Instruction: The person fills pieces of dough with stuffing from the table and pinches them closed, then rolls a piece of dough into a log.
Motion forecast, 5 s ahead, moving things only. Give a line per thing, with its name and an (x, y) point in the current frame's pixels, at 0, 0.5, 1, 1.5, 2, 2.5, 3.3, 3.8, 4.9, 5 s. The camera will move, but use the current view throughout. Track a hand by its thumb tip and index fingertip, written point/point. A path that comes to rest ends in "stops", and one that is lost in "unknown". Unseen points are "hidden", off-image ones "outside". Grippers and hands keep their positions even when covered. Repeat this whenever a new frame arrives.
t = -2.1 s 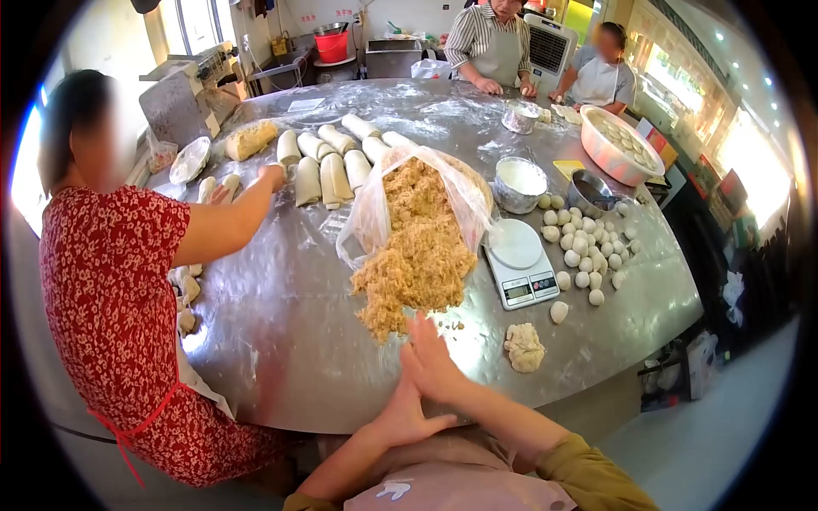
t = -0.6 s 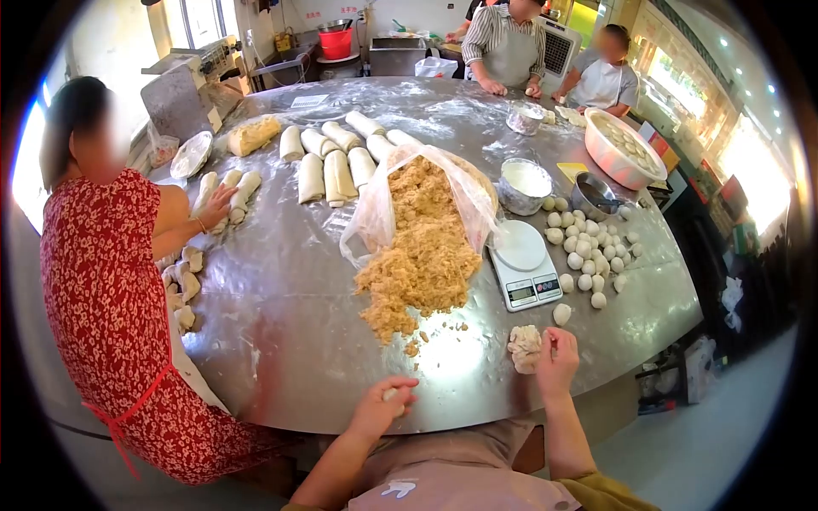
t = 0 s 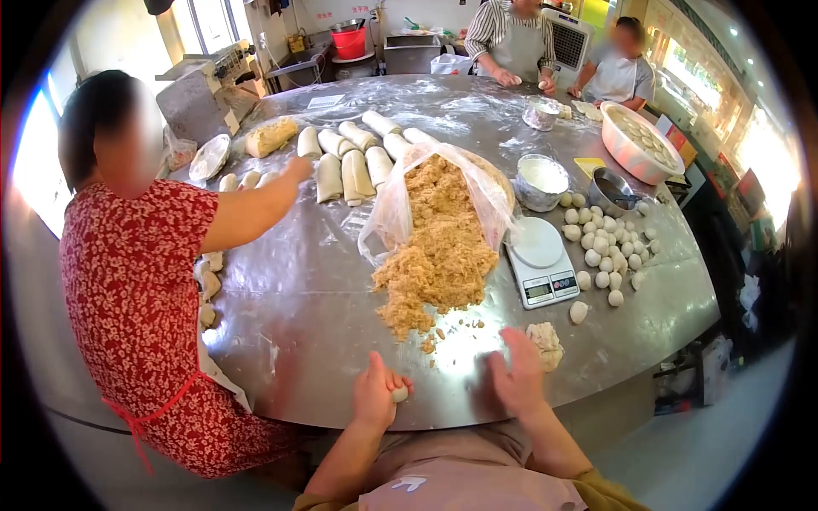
small white dough ball: (400, 393) (420, 377) (454, 376) hidden hidden hidden hidden hidden hidden hidden
left hand: (366, 351)/(386, 384) (398, 363)/(417, 339) (391, 367)/(412, 357) (420, 419)/(373, 372) (429, 354)/(378, 319) (440, 342)/(413, 302) (436, 338)/(423, 308) (435, 341)/(423, 312) (431, 334)/(418, 310) (431, 333)/(420, 310)
right hand: (495, 356)/(504, 335) (429, 368)/(419, 366) (459, 362)/(447, 369) (536, 331)/(544, 312) (450, 371)/(487, 333) (450, 331)/(454, 310) (454, 328)/(455, 317) (455, 331)/(456, 321) (436, 407)/(461, 358) (429, 397)/(457, 349)

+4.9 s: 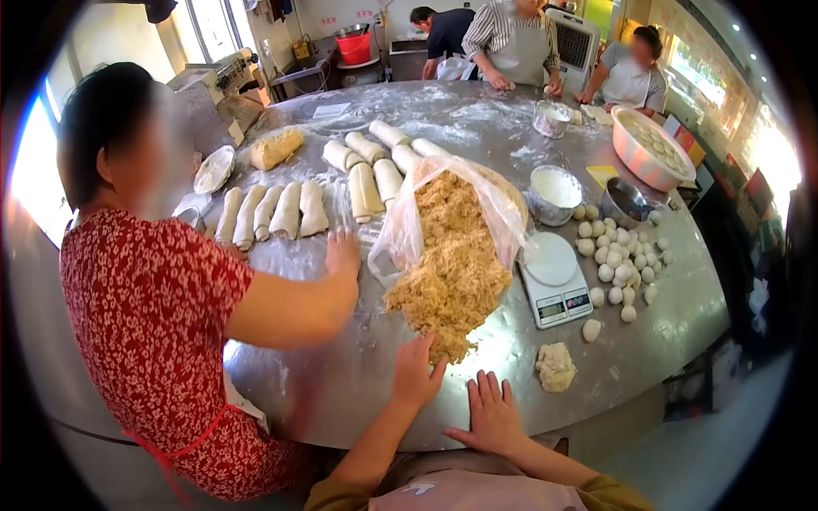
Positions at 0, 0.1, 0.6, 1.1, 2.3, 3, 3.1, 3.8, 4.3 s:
large piece of pale dough: (555, 367) (555, 367) (555, 367) (555, 367) (555, 367) (545, 354) (544, 354) (551, 366) (474, 395)
left hand: (444, 360)/(431, 336) (445, 359)/(433, 336) (430, 361)/(430, 341) (419, 358)/(422, 345) (433, 356)/(433, 350) (432, 357)/(432, 354) (432, 356)/(432, 354) (418, 356)/(412, 346) (480, 390)/(478, 370)
right hand: (449, 430)/(474, 382) (442, 420)/(470, 374) (429, 392)/(450, 352) (453, 369)/(456, 349) (454, 367)/(456, 358) (532, 353)/(544, 340) (539, 355)/(551, 342) (541, 365)/(547, 365) (470, 404)/(469, 379)

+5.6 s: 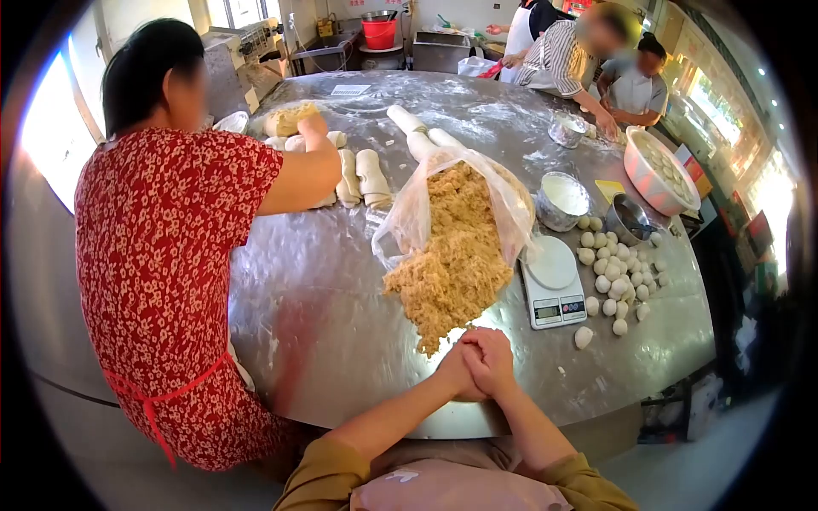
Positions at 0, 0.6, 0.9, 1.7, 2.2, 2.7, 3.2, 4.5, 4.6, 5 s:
large piece of pale dough: hidden (491, 387) (488, 393) (488, 384) (471, 397) hidden hidden hidden hidden hidden
left hand: (488, 384)/(495, 358) (495, 400)/(492, 372) (496, 404)/(496, 376) (493, 394)/(490, 372) (480, 398)/(480, 381) (476, 409)/(478, 384) (474, 403)/(476, 386) (487, 406)/(485, 382) (479, 405)/(480, 389) (488, 373)/(487, 359)
right hand: (466, 351)/(467, 343) (494, 347)/(480, 328) (555, 316)/(521, 270) (526, 288)/(457, 273) (464, 367)/(456, 364) (458, 387)/(462, 370) (447, 397)/(459, 371) (454, 387)/(458, 372) (455, 390)/(459, 375) (474, 352)/(474, 341)

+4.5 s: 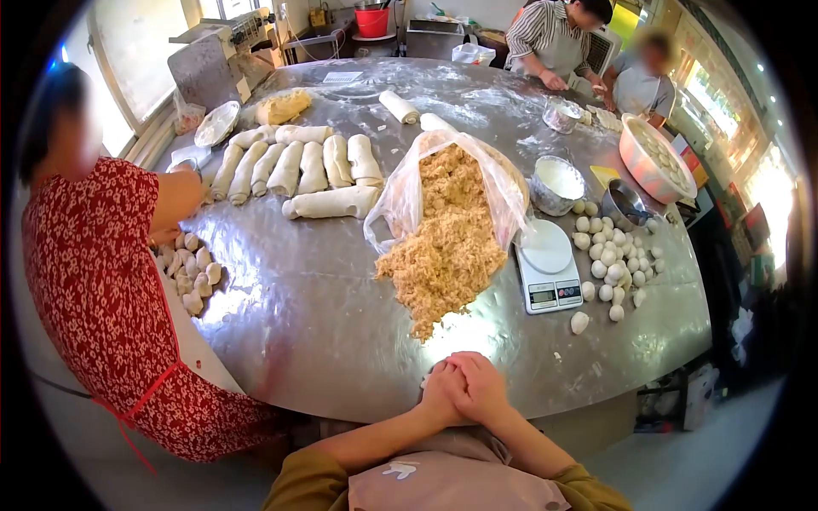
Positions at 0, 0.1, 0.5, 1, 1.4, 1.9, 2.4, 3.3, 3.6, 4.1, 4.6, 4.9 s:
large piece of pale dough: hidden hidden hidden hidden (432, 376) (435, 365) (438, 354) (462, 379) (443, 378) (408, 374) (412, 369) (414, 367)
left hand: (485, 395)/(482, 371) (476, 394)/(477, 378) (484, 361)/(483, 347) (488, 374)/(489, 364) (478, 392)/(479, 377) (487, 360)/(496, 330) (484, 379)/(490, 351) (464, 354)/(460, 350) (405, 369)/(399, 358) (422, 378)/(408, 360) (425, 366)/(408, 357) (432, 385)/(407, 355)
right hand: (450, 377)/(454, 361) (452, 380)/(455, 364) (471, 339)/(470, 329) (473, 359)/(472, 345) (460, 384)/(465, 363) (474, 334)/(478, 320) (489, 342)/(486, 336) (469, 336)/(460, 338) (400, 353)/(392, 348) (428, 313)/(425, 313) (392, 351)/(385, 341) (356, 390)/(355, 373)

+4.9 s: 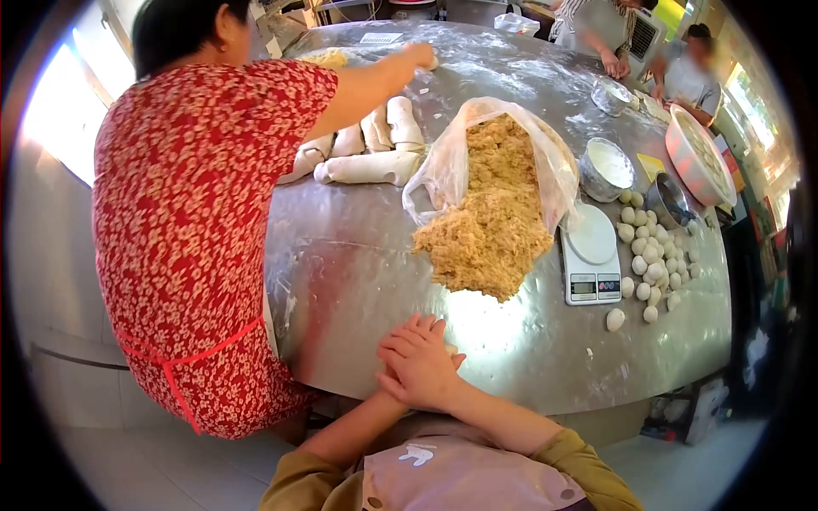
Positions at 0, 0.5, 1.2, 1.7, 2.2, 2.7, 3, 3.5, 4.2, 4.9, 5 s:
large piece of pale dough: (447, 351) (400, 333) (419, 350) (420, 329) (424, 345) (423, 365) (424, 350) (425, 335) (427, 366) (424, 339) (425, 348)
left hand: (463, 371)/(440, 337) (469, 336)/(437, 273) (466, 382)/(446, 330) (458, 341)/(441, 299) (460, 375)/(454, 339) (436, 374)/(430, 349) (435, 356)/(428, 321) (436, 341)/(428, 307) (440, 369)/(434, 346) (438, 333)/(425, 295) (437, 356)/(428, 319)
right hand: (384, 373)/(385, 354) (388, 317)/(392, 312) (386, 387)/(384, 368) (387, 339)/(386, 325) (398, 374)/(394, 360) (403, 381)/(406, 351) (403, 353)/(407, 320) (410, 340)/(416, 312) (401, 371)/(405, 344) (404, 331)/(411, 298) (405, 355)/(410, 318)

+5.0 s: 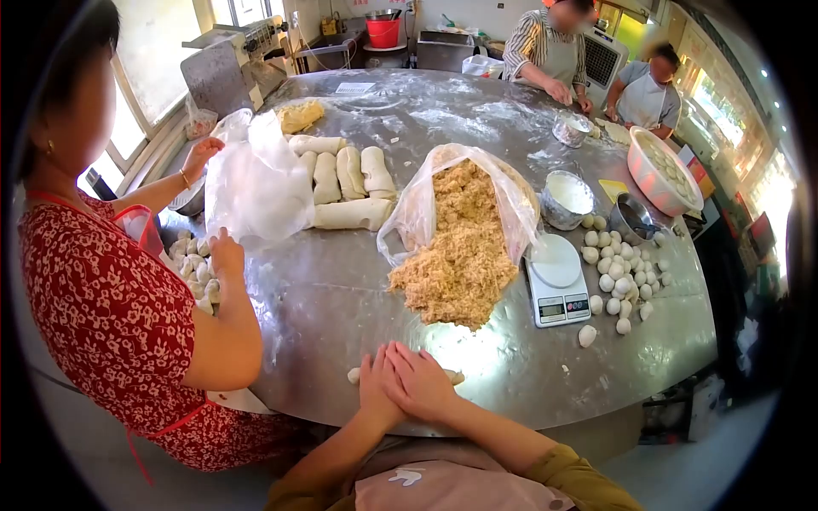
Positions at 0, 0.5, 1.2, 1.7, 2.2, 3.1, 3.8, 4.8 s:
large piece of pale dough: (405, 377) (405, 372) (404, 383) (405, 376) (397, 388) (453, 388) (449, 403) (447, 379)
left hand: (417, 384)/(406, 351) (412, 377)/(407, 346) (412, 403)/(408, 372) (409, 399)/(403, 363) (403, 401)/(389, 367) (453, 399)/(444, 366) (442, 406)/(430, 376) (437, 353)/(411, 324)
right hand: (387, 384)/(389, 350) (386, 375)/(391, 343) (393, 405)/(398, 370) (403, 399)/(403, 367) (419, 380)/(417, 364) (462, 399)/(469, 379) (436, 407)/(450, 374) (460, 361)/(492, 332)

